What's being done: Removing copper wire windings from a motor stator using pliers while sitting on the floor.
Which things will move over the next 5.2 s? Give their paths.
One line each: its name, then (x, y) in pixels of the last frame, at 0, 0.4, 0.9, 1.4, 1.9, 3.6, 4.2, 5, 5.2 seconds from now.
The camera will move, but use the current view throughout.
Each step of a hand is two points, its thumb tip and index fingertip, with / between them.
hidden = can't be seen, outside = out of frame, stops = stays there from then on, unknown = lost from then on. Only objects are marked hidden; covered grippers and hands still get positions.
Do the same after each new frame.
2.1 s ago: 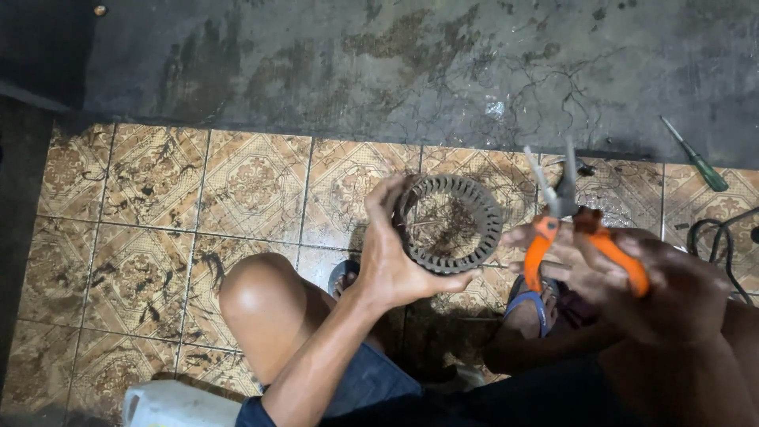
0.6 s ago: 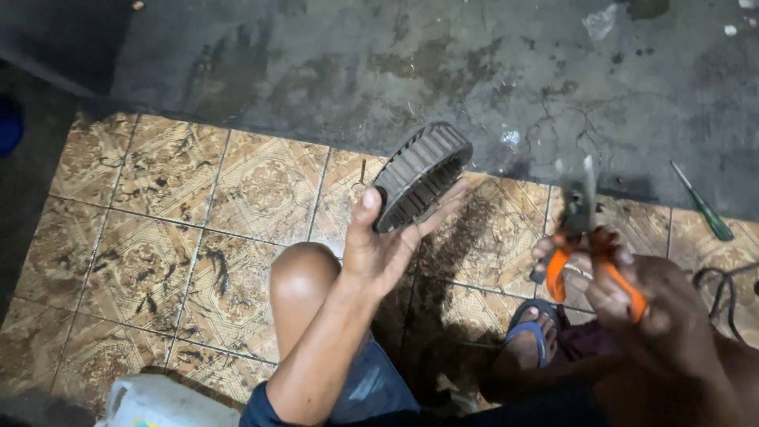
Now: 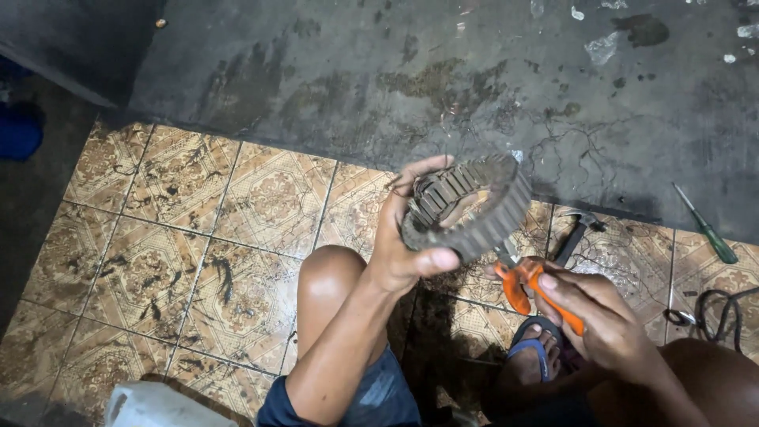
round slotted metal motor stator: (466, 209) (447, 202) (442, 211) (417, 223) (477, 278) (470, 272) (461, 231) (457, 102) (448, 236)
orange-handled needle-nose pliers: (522, 273) (530, 265) (522, 278) (515, 293) (499, 299) (473, 268) (497, 271) (667, 216) (686, 215)
left hand: (448, 257)/(448, 162) (381, 237)/(441, 141) (367, 243)/(442, 140) (341, 251)/(439, 133) (443, 339)/(420, 145) (422, 316)/(431, 173) (460, 306)/(435, 188) (502, 148)/(436, 51) (469, 259)/(404, 181)
right hand: (552, 280)/(508, 271) (571, 282)/(525, 270) (556, 293)/(519, 285) (559, 300)/(507, 300) (562, 333)/(541, 309) (540, 291)/(486, 267) (543, 269)/(527, 267) (689, 243)/(641, 246) (705, 244)/(667, 272)

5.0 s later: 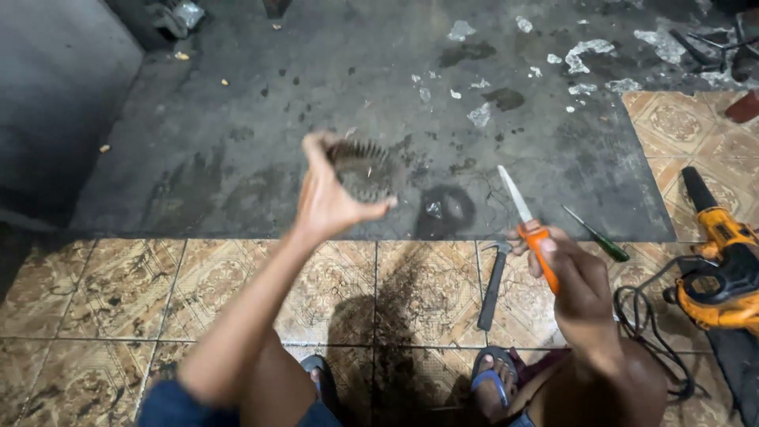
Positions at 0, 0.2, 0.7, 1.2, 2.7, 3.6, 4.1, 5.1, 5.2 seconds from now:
round slotted metal motor stator: (359, 171) (375, 279) (346, 178) (399, 240) (404, 235) (401, 235) (387, 237) (422, 244) (424, 237)
orange-handled needle-nose pliers: (531, 232) (544, 230) (509, 226) (457, 258) (439, 282) (428, 287) (505, 240) (503, 221) (505, 220)
left hand: (399, 200)/(338, 138) (392, 294)/(333, 240) (374, 207)/(305, 151) (429, 271)/(368, 206) (437, 276)/(374, 211) (431, 274)/(367, 219) (417, 272)/(337, 219) (444, 293)/(344, 216) (447, 291)/(356, 204)
right hand: (550, 249)/(523, 259) (563, 248)/(546, 276) (529, 236)/(493, 233) (461, 279)/(464, 303) (445, 298)/(433, 300) (430, 310)/(428, 304) (518, 256)/(514, 275) (466, 260)/(499, 281) (468, 254)/(498, 274)

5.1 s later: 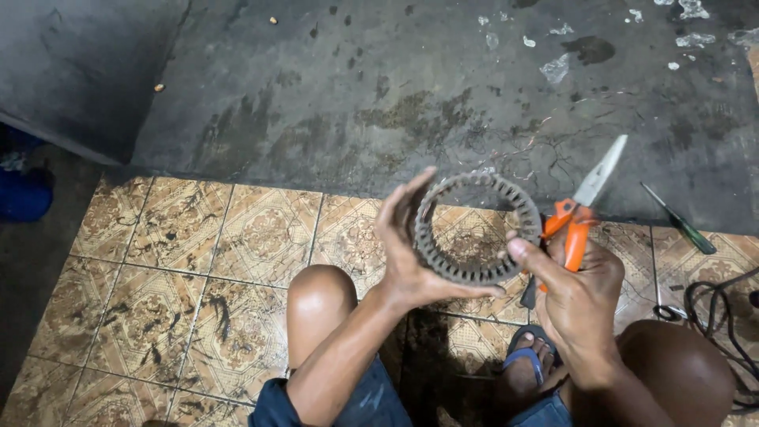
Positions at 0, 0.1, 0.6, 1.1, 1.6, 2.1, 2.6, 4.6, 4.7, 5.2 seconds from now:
round slotted metal motor stator: (478, 228) (481, 221) (443, 219) (405, 198) (424, 212) (387, 189) (408, 193) (388, 220) (386, 222) (401, 219)
orange-handled needle-nose pliers: (576, 211) (581, 210) (553, 228) (451, 264) (449, 246) (434, 246) (443, 245) (437, 267) (433, 266) (450, 275)
left hand: (497, 283)/(397, 191) (500, 281)/(410, 178) (449, 268)/(414, 166) (342, 249)/(422, 176) (367, 241)/(444, 174) (320, 198)/(389, 158) (337, 207)/(412, 165) (340, 230)/(409, 196) (341, 228)/(410, 193) (350, 238)/(412, 198)
right hand: (524, 249)/(563, 278) (528, 244)/(564, 271) (552, 265)/(528, 242) (490, 269)/(438, 266) (474, 246)/(440, 249) (434, 261)/(434, 261) (473, 243)/(437, 242) (436, 280)/(441, 315) (437, 282)/(440, 315) (478, 282)/(436, 277)

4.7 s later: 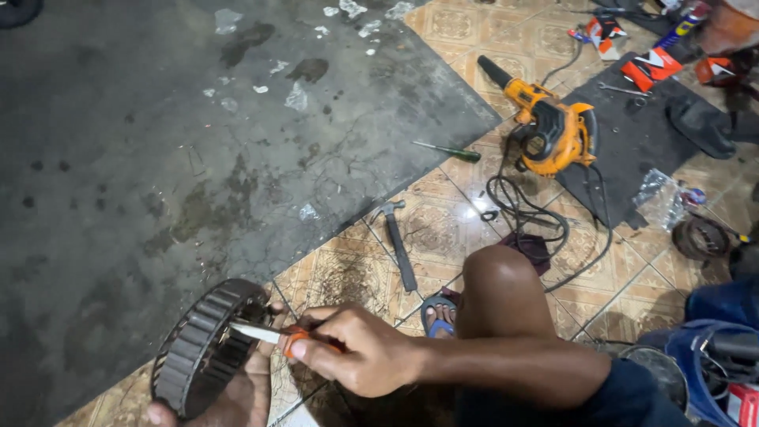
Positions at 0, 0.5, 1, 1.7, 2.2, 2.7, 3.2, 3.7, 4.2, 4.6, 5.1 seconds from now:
round slotted metal motor stator: (211, 348) (222, 335) (247, 309) (261, 306) (258, 298) (232, 309) (205, 306) (227, 294) (211, 312) stops
orange-handled needle-nose pliers: (291, 340) (314, 331) (332, 303) (324, 303) (322, 301) (337, 296) (350, 270) (348, 281) (363, 281) (375, 285) (362, 307)
left hand: (157, 405)/(219, 299) (176, 404)/(220, 305) (206, 370)/(246, 290) (246, 362)/(250, 282) (239, 357)/(246, 287) (197, 375)/(229, 295) (160, 365)/(204, 288) (175, 356)/(230, 277) (137, 414)/(208, 277) (127, 400)/(202, 275) (149, 389)/(203, 284)
right hand: (304, 351)/(330, 374) (337, 317)/(306, 342) (352, 292)/(333, 320) (332, 317)/(330, 309) (332, 318)/(327, 318) (368, 278)/(338, 297) (366, 286)/(354, 281) (359, 292)/(359, 299) (389, 274)/(366, 284) (398, 279)/(375, 299) (379, 326)/(364, 320)

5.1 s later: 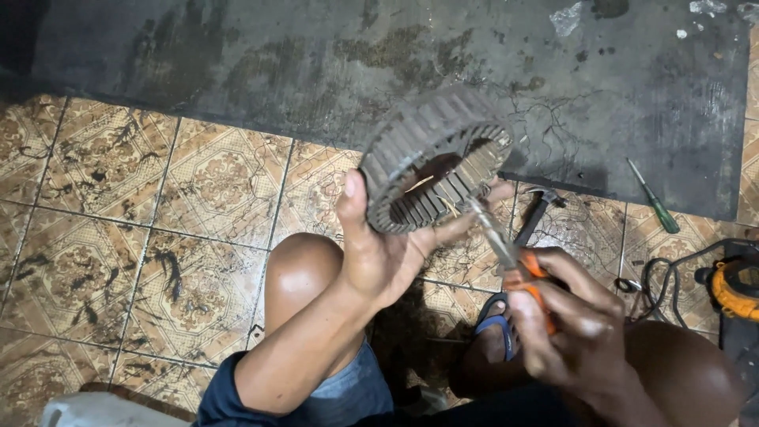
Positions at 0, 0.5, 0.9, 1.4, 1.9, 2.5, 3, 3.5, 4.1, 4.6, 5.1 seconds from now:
round slotted metal motor stator: (436, 160) (484, 208) (422, 168) (442, 178) (435, 172) (440, 166) (422, 165) (407, 171) (454, 183) (334, 165) (387, 186)
orange-handled needle-nose pliers: (517, 270) (489, 244) (483, 261) (481, 244) (477, 247) (468, 231) (477, 237) (506, 261) (510, 242) (554, 238) (535, 253)
left hand: (350, 180)/(437, 129) (452, 262)/(447, 162) (347, 197)/(432, 140) (380, 210)/(434, 155) (368, 196)/(434, 159) (416, 210)/(417, 154) (347, 170)/(431, 129) (336, 207)/(411, 133) (400, 238)/(437, 165) (255, 235)/(361, 137) (309, 234)/(394, 144)
right hand: (520, 301)/(506, 282) (481, 264)/(487, 260) (517, 276)/(464, 264) (515, 251)/(466, 248) (472, 264)/(465, 261) (464, 254)/(472, 247) (495, 250)/(458, 252) (513, 286)/(490, 278) (498, 265)/(494, 256) (560, 261)/(554, 248) (560, 273)/(555, 316)

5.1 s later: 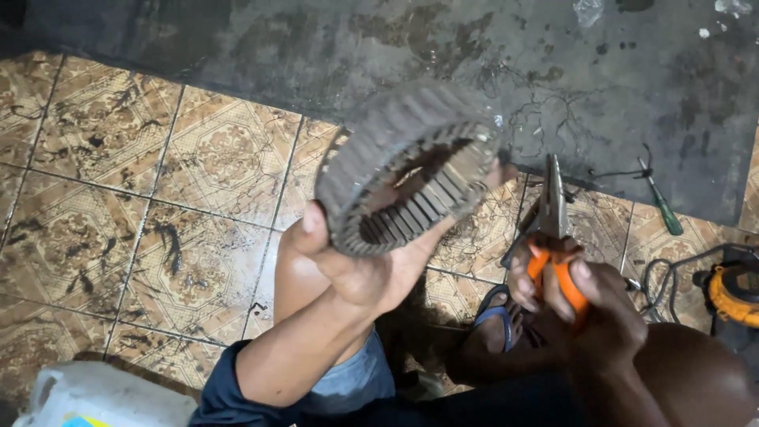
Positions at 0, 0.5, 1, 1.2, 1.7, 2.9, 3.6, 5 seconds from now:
round slotted metal motor stator: (408, 170) (401, 169) (426, 179) (425, 182) (421, 184) (507, 272) (506, 275) (435, 173)
orange-handled needle-nose pliers: (554, 248) (536, 241) (532, 250) (531, 259) (538, 272) (532, 274) (527, 281) (508, 273)
left hand: (317, 220)/(417, 122) (304, 217)/(397, 128) (334, 229)/(429, 149) (332, 231)/(422, 154) (322, 239)/(422, 154) (482, 367)/(454, 156) (485, 373)/(456, 162) (352, 206)/(451, 144)
right hand: (580, 271)/(569, 315) (527, 289)/(509, 255) (575, 286)/(524, 279) (568, 291)/(529, 310) (560, 311)/(561, 338) (544, 316)/(526, 318) (549, 328)/(525, 321) (522, 300)/(512, 320)

